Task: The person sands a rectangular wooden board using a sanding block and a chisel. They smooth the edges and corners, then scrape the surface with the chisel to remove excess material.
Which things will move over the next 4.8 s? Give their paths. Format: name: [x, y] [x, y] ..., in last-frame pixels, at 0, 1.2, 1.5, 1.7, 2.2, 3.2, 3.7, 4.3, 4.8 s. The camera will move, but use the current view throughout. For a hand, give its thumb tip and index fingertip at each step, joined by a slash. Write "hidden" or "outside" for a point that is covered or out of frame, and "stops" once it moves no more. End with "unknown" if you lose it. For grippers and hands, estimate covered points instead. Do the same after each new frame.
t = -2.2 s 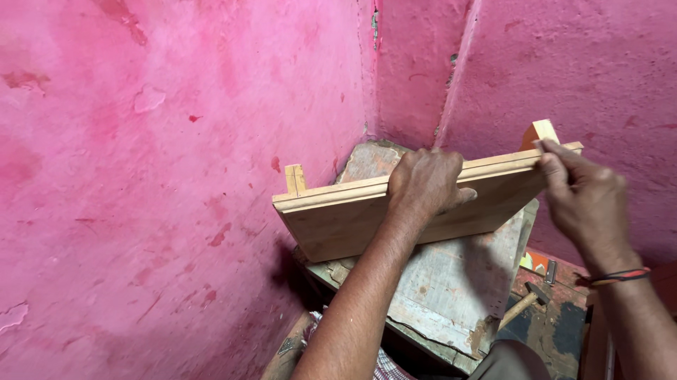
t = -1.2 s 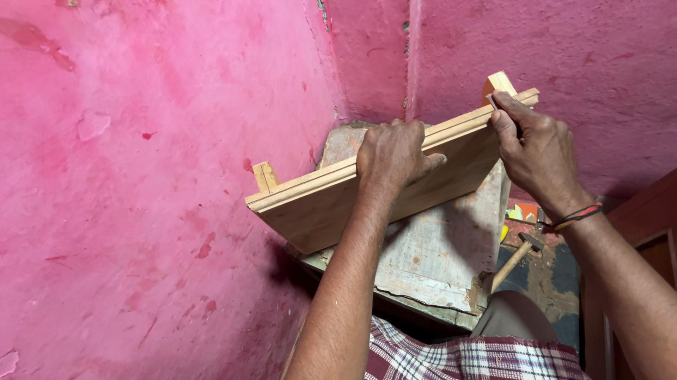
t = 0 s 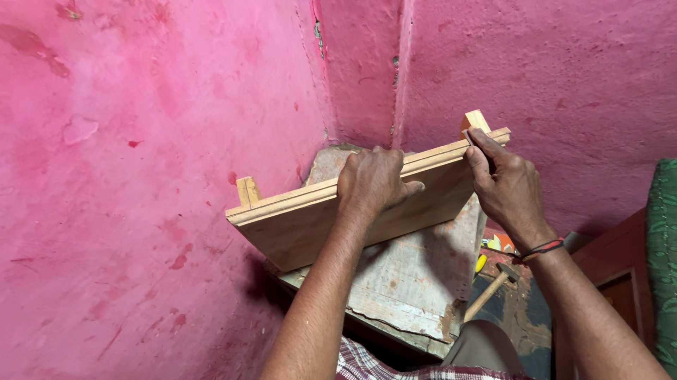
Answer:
wooden board with two brackets: [368, 201] [369, 202] [366, 201] [365, 201] [367, 204] [371, 205] [379, 201] [384, 197] [379, 199]
folded brown sandpaper strip: [469, 138] [474, 139] [446, 148] [479, 132] [461, 147] [467, 147] [447, 128] [427, 108] [423, 103]
left hand: [421, 191]/[392, 170] [420, 191]/[391, 170] [421, 190]/[391, 170] [420, 189]/[394, 168] [421, 191]/[397, 168] [425, 192]/[395, 169] [428, 187]/[391, 166] [435, 161]/[395, 162] [381, 165]/[360, 177]
right hand: [470, 150]/[470, 130] [473, 155]/[475, 135] [450, 167]/[447, 148] [475, 143]/[477, 127] [465, 156]/[466, 139] [471, 158]/[472, 139] [439, 108]/[445, 118] [434, 110]/[434, 94] [432, 107]/[428, 90]

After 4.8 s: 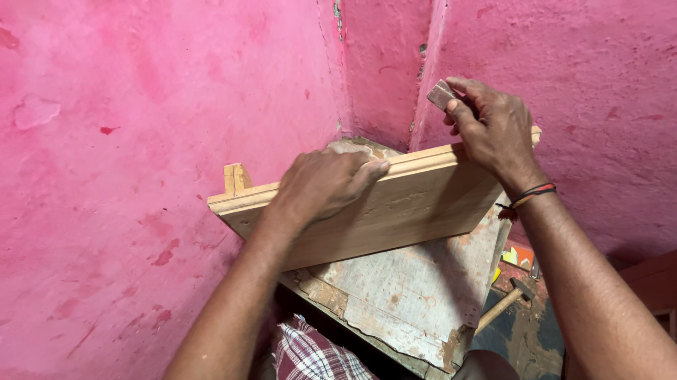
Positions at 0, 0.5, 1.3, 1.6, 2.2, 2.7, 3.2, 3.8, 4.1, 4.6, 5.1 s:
wooden board with two brackets: [379, 204] [365, 206] [358, 205] [364, 203] [365, 200] [367, 201] [370, 200] [369, 207] [378, 205] [392, 248] [391, 252]
folded brown sandpaper strip: [442, 96] [461, 130] [432, 139] [462, 134] [421, 138] [350, 152] [412, 142] [448, 248] [416, 256] [425, 264] [425, 264]
wide chisel with blue-banded wooden handle: hidden hidden hidden hidden hidden hidden hidden hidden hidden [390, 195] [359, 220]
left hand: [384, 165]/[360, 176] [377, 190]/[342, 173] [367, 198]/[340, 164] [367, 197]/[339, 166] [366, 196]/[340, 162] [366, 198]/[337, 163] [367, 197]/[339, 166] [372, 204]/[344, 170] [376, 210]/[342, 184] [383, 271]/[361, 229] [377, 283]/[357, 241]
right hand: [452, 101]/[449, 81] [488, 139]/[480, 117] [460, 150]/[463, 122] [485, 143]/[494, 135] [466, 162]/[461, 142] [394, 170]/[389, 156] [449, 159]/[443, 148] [449, 245]/[455, 242] [428, 258]/[433, 250] [631, 95]/[616, 93] [357, 221]/[370, 216]

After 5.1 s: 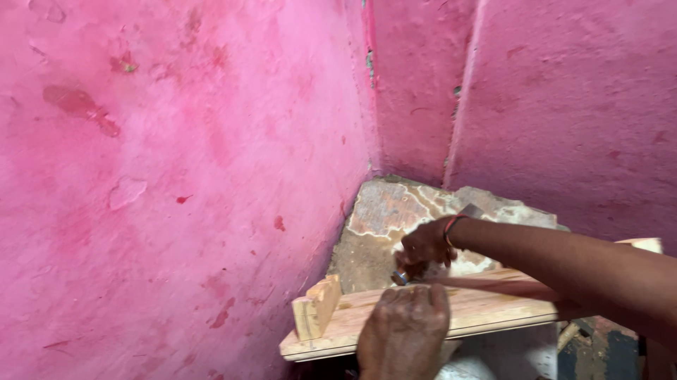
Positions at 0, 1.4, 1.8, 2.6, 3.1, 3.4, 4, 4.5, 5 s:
wooden board with two brackets: [465, 308] [440, 255] [439, 255] [437, 237] [433, 240] [436, 239] stops
wide chisel with blue-banded wooden handle: [415, 266] [615, 104] [673, 232] [654, 187] [636, 170] [621, 169] [628, 163] [622, 162] [605, 160]
left hand: [452, 343]/[427, 297] [446, 259]/[409, 217] [453, 243]/[397, 218] [442, 206]/[383, 199] [445, 217]/[382, 204] [443, 213]/[380, 203] stops
right hand: [408, 266]/[419, 259] [631, 152]/[621, 103] outside outside/[664, 178] [656, 192]/[645, 168] [651, 183]/[650, 174] [643, 166]/[655, 183] [636, 168]/[630, 161] [635, 177]/[629, 177]

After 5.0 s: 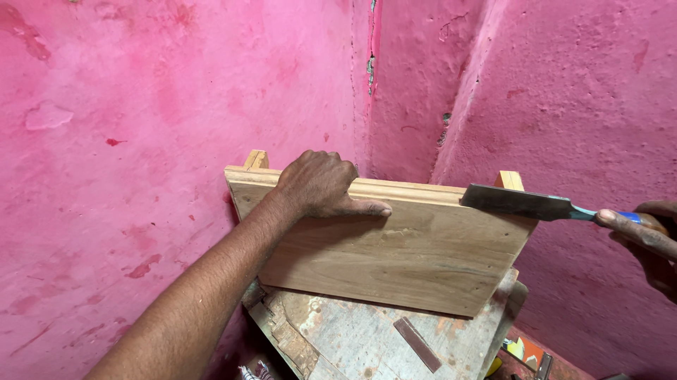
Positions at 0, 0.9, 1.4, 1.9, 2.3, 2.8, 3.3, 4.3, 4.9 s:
wooden board with two brackets: [376, 245] [378, 244] [378, 244] [368, 248] [367, 250] [359, 234] [359, 230] [358, 227] [355, 225]
wide chisel with blue-banded wooden handle: [584, 214] [592, 208] [600, 216] [611, 295] [592, 333] [547, 251] [563, 252] [506, 271] [455, 298]
left hand: [384, 217]/[332, 195] [385, 217]/[333, 193] [387, 217]/[334, 192] [386, 228]/[335, 199] [392, 238]/[347, 209] [390, 221]/[344, 211] [385, 224]/[349, 203] [373, 234]/[351, 213] [372, 232]/[355, 209]
right hand: [615, 241]/[610, 239] [616, 233]/[613, 218] [633, 240]/[634, 208] [622, 234]/[581, 241] [586, 260]/[608, 216] [518, 208]/[532, 189] [517, 195]/[530, 178] [475, 209]/[483, 188] [420, 232]/[432, 204]

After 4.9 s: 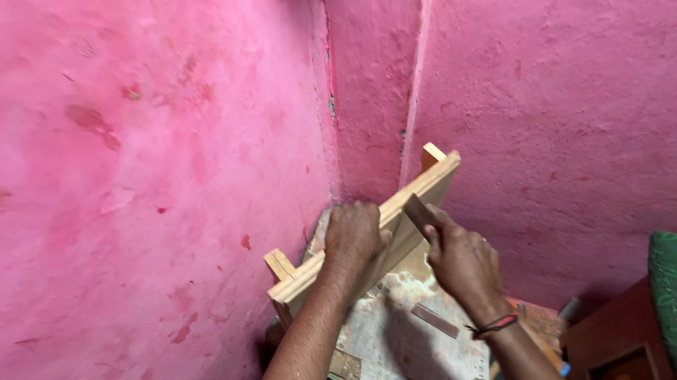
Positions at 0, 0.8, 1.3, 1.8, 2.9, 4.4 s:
wide chisel with blue-banded wooden handle: [471, 272] [509, 227] [484, 239] [471, 250] [515, 211] [523, 205]
left hand: [389, 241]/[368, 226] [376, 250]/[346, 224] [374, 251]/[350, 235] stops
right hand: [430, 230]/[431, 207] [466, 191]/[477, 201] [446, 201]/[457, 218] [432, 213]/[445, 230] [473, 179]/[480, 189] [483, 176]/[498, 186]

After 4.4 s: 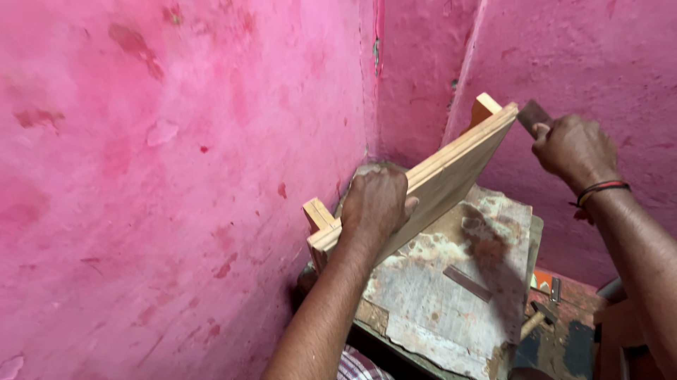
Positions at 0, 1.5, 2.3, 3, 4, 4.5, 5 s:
wide chisel with blue-banded wooden handle: [584, 165] [589, 181] [533, 170] [582, 161] [572, 169] [542, 199] [507, 231]
left hand: [413, 205]/[388, 186] [415, 201]/[387, 176] [403, 203]/[388, 171] [409, 203]/[393, 171] [410, 207]/[398, 177] stops
right hand: [540, 131]/[555, 143] [549, 139]/[562, 153] [502, 124]/[504, 138] [539, 124]/[552, 132] [530, 135]/[542, 151] [509, 155]/[519, 166] [465, 189]/[474, 196]

